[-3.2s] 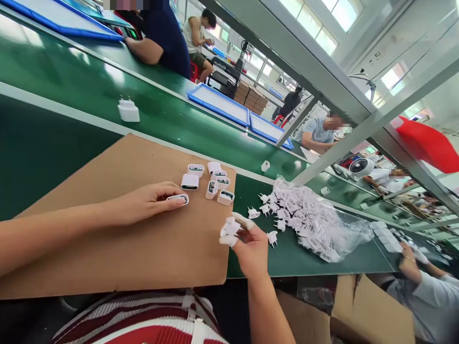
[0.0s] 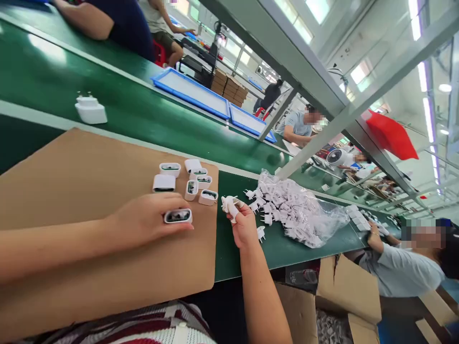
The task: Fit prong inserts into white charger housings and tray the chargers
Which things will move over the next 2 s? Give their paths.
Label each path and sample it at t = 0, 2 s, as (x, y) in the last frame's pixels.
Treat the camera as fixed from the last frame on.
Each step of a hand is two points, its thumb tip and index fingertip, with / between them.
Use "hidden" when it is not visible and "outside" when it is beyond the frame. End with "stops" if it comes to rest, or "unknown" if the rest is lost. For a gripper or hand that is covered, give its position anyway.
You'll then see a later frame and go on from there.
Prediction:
white prong insert: (229, 204) (196, 241)
right hand: (226, 205)/(227, 200) (194, 248)/(195, 230)

